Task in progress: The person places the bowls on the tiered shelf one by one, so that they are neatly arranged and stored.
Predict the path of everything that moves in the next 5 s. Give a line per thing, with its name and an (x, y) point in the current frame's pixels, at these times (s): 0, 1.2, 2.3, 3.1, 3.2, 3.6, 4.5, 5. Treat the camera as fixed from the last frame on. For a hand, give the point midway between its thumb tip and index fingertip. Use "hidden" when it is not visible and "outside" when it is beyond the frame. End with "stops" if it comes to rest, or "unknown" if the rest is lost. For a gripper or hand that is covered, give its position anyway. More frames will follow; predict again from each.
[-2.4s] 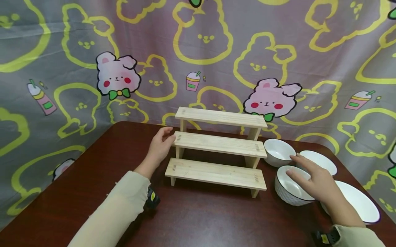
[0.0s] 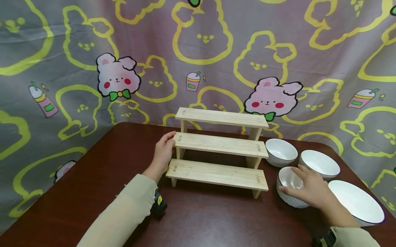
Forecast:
white ceramic bowl with dark rim: (295, 187) (306, 165) (299, 140) (276, 121) (272, 121) (252, 117) (222, 113) (208, 111)
right hand: (287, 179) (296, 155) (289, 126) (266, 109) (261, 108) (242, 104) (212, 105) (199, 105)

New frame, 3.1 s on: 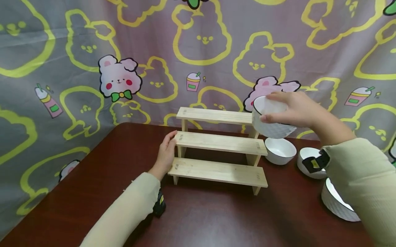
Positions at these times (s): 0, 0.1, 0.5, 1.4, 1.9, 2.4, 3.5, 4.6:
white ceramic bowl with dark rim: (274, 117) (269, 117) (251, 113) (223, 111) (210, 110) (204, 111) (204, 106) (204, 104)
right hand: (264, 107) (260, 106) (241, 102) (213, 104) (200, 104) (195, 108) (194, 96) (193, 90)

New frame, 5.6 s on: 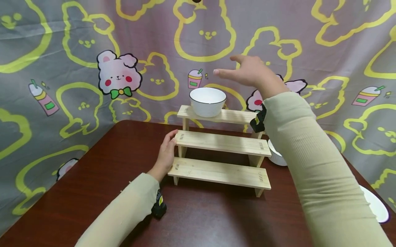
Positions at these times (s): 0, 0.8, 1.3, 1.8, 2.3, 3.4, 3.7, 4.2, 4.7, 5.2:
white ceramic bowl with dark rim: (277, 154) (277, 154) (277, 154) (277, 154) (277, 154) (277, 154) (277, 154) (285, 149) stops
right hand: (223, 61) (278, 65) (295, 83) (296, 97) (290, 111) (280, 137) (280, 141) (280, 143) (281, 148) (279, 150)

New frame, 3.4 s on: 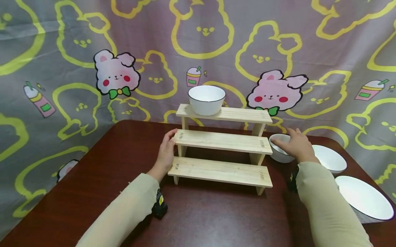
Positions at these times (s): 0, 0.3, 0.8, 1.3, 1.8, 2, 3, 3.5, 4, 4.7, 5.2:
white ceramic bowl with dark rim: (283, 149) (283, 149) (283, 149) (284, 149) (284, 150) (284, 150) (299, 134) (308, 124) (307, 113) (307, 106) (303, 101)
right hand: (281, 134) (281, 138) (280, 140) (282, 145) (280, 147) (281, 146) (295, 130) (302, 118) (303, 107) (300, 99) (293, 89)

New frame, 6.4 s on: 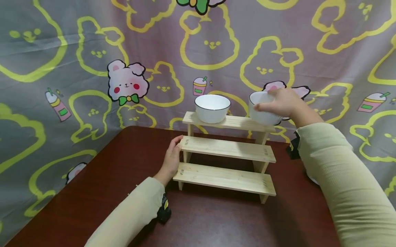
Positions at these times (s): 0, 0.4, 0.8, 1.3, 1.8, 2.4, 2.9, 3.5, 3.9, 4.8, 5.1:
white ceramic bowl with dark rim: (266, 108) (256, 111) (251, 114) (249, 115) stops
right hand: (260, 101) (252, 104) (247, 110) (245, 110) (243, 108) (242, 104) (242, 103) (244, 97) (252, 92) (276, 92) (287, 97)

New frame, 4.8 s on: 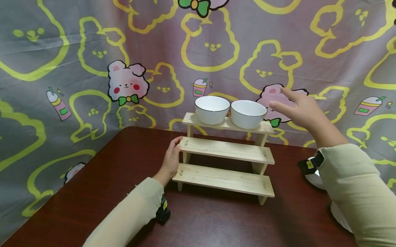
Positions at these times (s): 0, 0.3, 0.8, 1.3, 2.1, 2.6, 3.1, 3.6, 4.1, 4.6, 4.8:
white ceramic bowl with dark rim: (341, 216) (341, 216) (341, 216) (341, 216) (341, 216) (354, 202) (342, 204) (351, 201) (348, 197) (355, 198) (351, 190)
right hand: (276, 94) (286, 99) (305, 112) (332, 136) (352, 185) (349, 194) (349, 197) (349, 195) (354, 197) (355, 192) (350, 187)

